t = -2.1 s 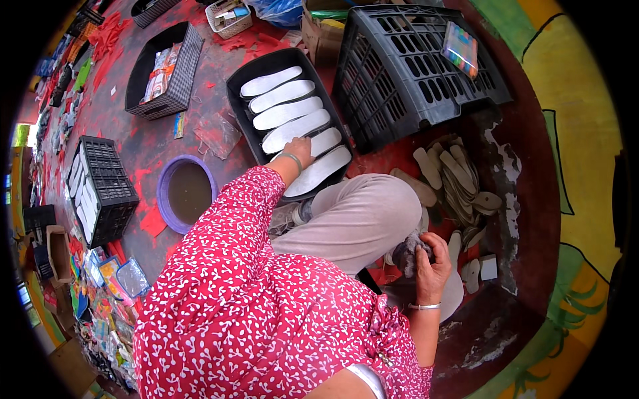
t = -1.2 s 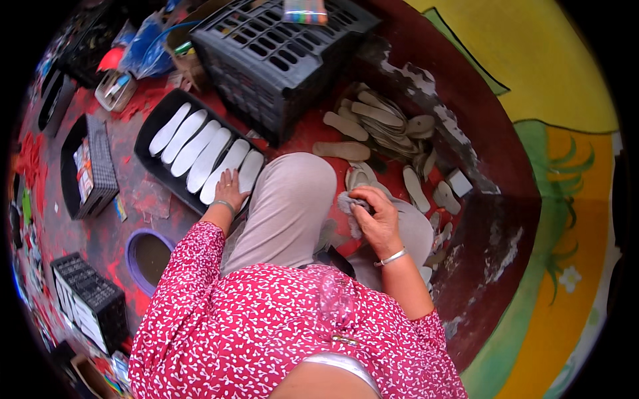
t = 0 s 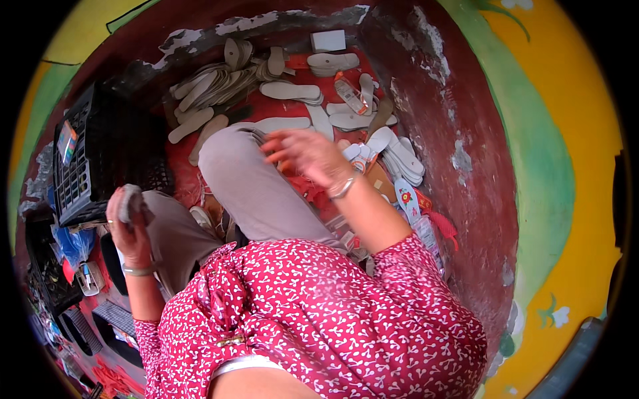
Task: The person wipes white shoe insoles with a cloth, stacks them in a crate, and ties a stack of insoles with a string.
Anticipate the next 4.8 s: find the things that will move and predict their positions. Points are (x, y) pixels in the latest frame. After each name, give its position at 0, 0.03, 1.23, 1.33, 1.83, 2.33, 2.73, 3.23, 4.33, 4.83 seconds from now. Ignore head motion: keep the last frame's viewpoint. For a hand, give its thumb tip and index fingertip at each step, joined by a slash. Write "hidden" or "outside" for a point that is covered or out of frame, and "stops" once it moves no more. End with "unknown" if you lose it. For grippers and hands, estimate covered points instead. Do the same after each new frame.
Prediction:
gray cloth: (130, 204) (124, 202) (88, 206) (92, 194) (101, 188) (138, 202) (151, 213) (151, 217) (146, 199) (152, 190)
loose stack of white insoles: (401, 158) (401, 158) (401, 158) (404, 159) (398, 152) (274, 96) (70, 171) (76, 164) stops
bundle of white insoles with string and red stamp: hidden hidden hidden hidden hidden hidden hidden hidden (386, 166) (377, 181)
left hand: (137, 208)/(127, 191) (130, 204)/(122, 188) (83, 203)/(90, 197) (86, 195)/(94, 191) (94, 192)/(100, 183) (135, 206)/(135, 194) (147, 213)/(147, 209) (148, 216)/(150, 212) (139, 186)/(140, 188) (145, 175)/(146, 177)
right hand: (285, 142)/(269, 136) (312, 140)/(300, 134) (412, 174)/(413, 185) (409, 173)/(409, 181) (402, 168)/(404, 171) (343, 118)/(337, 105) (92, 143)/(92, 140) (158, 105)/(159, 89) (383, 171)/(396, 167) (386, 183)/(390, 175)

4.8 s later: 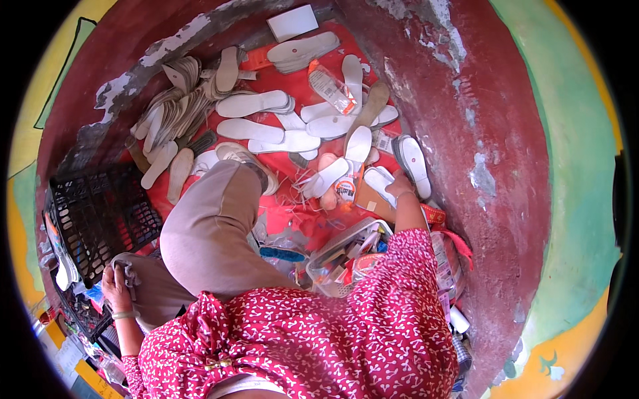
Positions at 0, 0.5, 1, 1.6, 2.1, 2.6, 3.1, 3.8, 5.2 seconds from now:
gray cloth: (127, 275) (126, 272) (125, 271) (127, 288) (129, 305) (142, 326) (137, 332) (131, 338) (146, 292)
tied bundle of white insoles with dark edges: (413, 166) (413, 166) (385, 157) (394, 167) (116, 175) (48, 275) (53, 236) stops
bundle of white insoles with string and red stamp: (380, 185) (414, 162) (395, 166) (407, 157) (219, 119) (46, 254) (55, 214) (38, 258) (105, 261)
left hand: (116, 266)/(118, 264) (115, 261)/(117, 272) (116, 262)/(118, 269) (117, 280)/(121, 280) (124, 304)/(125, 300) (136, 322)/(134, 319) (135, 330)/(134, 327) (116, 333)/(123, 325) (127, 276)/(115, 241)
right hand: (392, 187)/(396, 174) (417, 170)/(426, 161) (397, 180)/(412, 170) (391, 179)/(416, 172) (212, 124)/(217, 105) (42, 262)/(44, 246) (50, 225)/(54, 207) (37, 267)/(37, 249) (98, 263)/(91, 264)

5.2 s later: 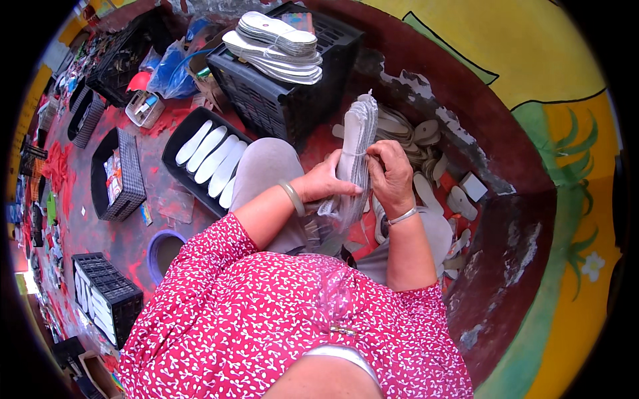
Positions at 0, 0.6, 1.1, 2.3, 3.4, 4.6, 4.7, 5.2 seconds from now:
left hand: (359, 191)/(354, 155) (363, 193)/(365, 168) (364, 191)/(365, 171) (364, 185)/(362, 160) (360, 193)/(352, 158) (359, 174)/(360, 151) (359, 176)/(358, 151) (359, 186)/(352, 150)
right hand: (370, 158)/(372, 151) (378, 159)/(376, 157) (377, 160)/(378, 153) (376, 160)/(377, 155) (370, 161)/(372, 158) (393, 155)/(394, 151) (385, 156)/(387, 152) (373, 161)/(376, 156)

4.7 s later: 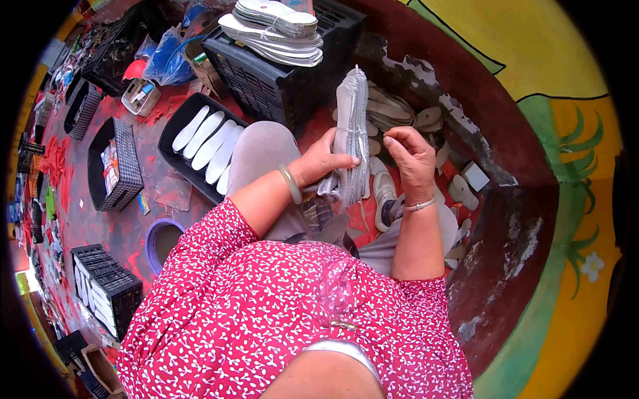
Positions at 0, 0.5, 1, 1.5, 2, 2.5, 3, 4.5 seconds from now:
gray cloth: (327, 186) (333, 194) (330, 191) (330, 195) (328, 195) (323, 190) (318, 195) (319, 179)
bundle of white insoles with string and red stamp: (351, 136) (357, 139) (357, 139) (357, 143) (358, 143) (359, 144) (365, 145) (310, 112)
left hand: (360, 161)/(358, 135) (360, 172)/(352, 134) (362, 168)/(359, 140) (360, 173)/(355, 141) (360, 177)/(356, 145) (356, 172)/(363, 145) (356, 174)/(371, 144) (334, 140)/(316, 110)
right hand: (386, 141)/(388, 137) (374, 146)/(377, 141) (382, 140)/(383, 135) (374, 157)/(373, 148) (373, 147)/(377, 143) (379, 150)/(381, 133) (387, 136)/(389, 129) (337, 172)/(351, 130)

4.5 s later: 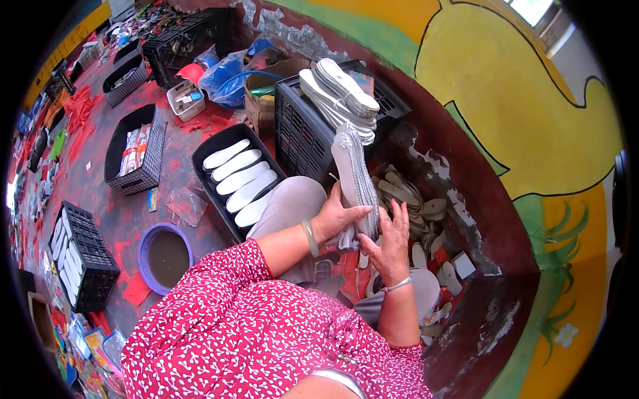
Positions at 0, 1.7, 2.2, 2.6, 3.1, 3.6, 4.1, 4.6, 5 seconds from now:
gray cloth: (346, 237) (334, 127) (286, 155) (271, 197) (294, 160) (390, 202) (413, 201) (411, 201) (406, 199)
bundle of white insoles with string and red stamp: (355, 182) (414, 146) (352, 101) (322, 105) (328, 106) stops
left hand: (369, 209)/(358, 181) (333, 107)/(330, 104) (288, 128)/(295, 126) (272, 170)/(281, 170) (275, 137)/(283, 135) (375, 173)/(378, 172) (308, 111)/(308, 114) (309, 105)/(309, 106) (310, 101)/(312, 100)
right hand: (363, 235)/(383, 204) (411, 188)/(415, 172) (372, 127)/(368, 113) (342, 120)/(358, 107) (313, 170)/(323, 139) (397, 179)/(391, 177) (429, 177)/(422, 178) (425, 177)/(416, 177) (419, 176)/(410, 174)

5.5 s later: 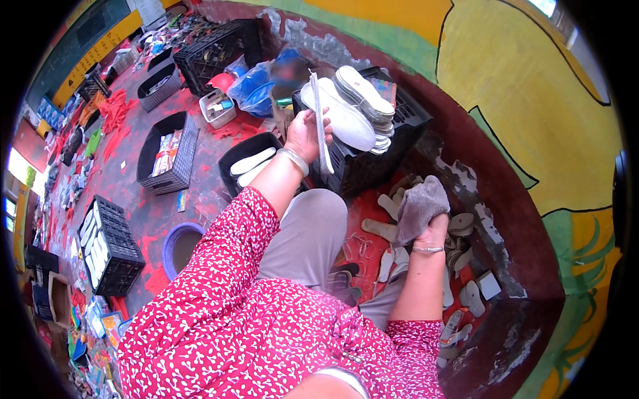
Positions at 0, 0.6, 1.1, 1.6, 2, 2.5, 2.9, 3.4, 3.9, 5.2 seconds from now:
gray cloth: (421, 207) (386, 206) (368, 205) (444, 213) (432, 208) (428, 208) (402, 186) (374, 204) (359, 217) (345, 230)
white insole: (321, 124) (339, 183) (388, 193) (391, 223) (391, 220) (356, 225) (359, 226) (352, 191) (335, 156) (345, 159)
left hand: (310, 106)/(332, 109) (333, 159)/(361, 161) (384, 231)/(391, 211) (368, 249)/(391, 212) (363, 240)/(388, 202) (364, 204)/(375, 200) (371, 205)/(381, 200) (353, 168)/(364, 162) (324, 136)/(334, 128) (333, 139)/(352, 152)
right hand: (436, 186)/(428, 186) (411, 199)/(407, 180) (379, 220)/(381, 207) (456, 201)/(465, 194) (443, 202)/(450, 193) (441, 196)/(449, 182) (399, 192)/(405, 180) (376, 213)/(379, 194) (360, 229)/(363, 211) (355, 239)/(352, 226)

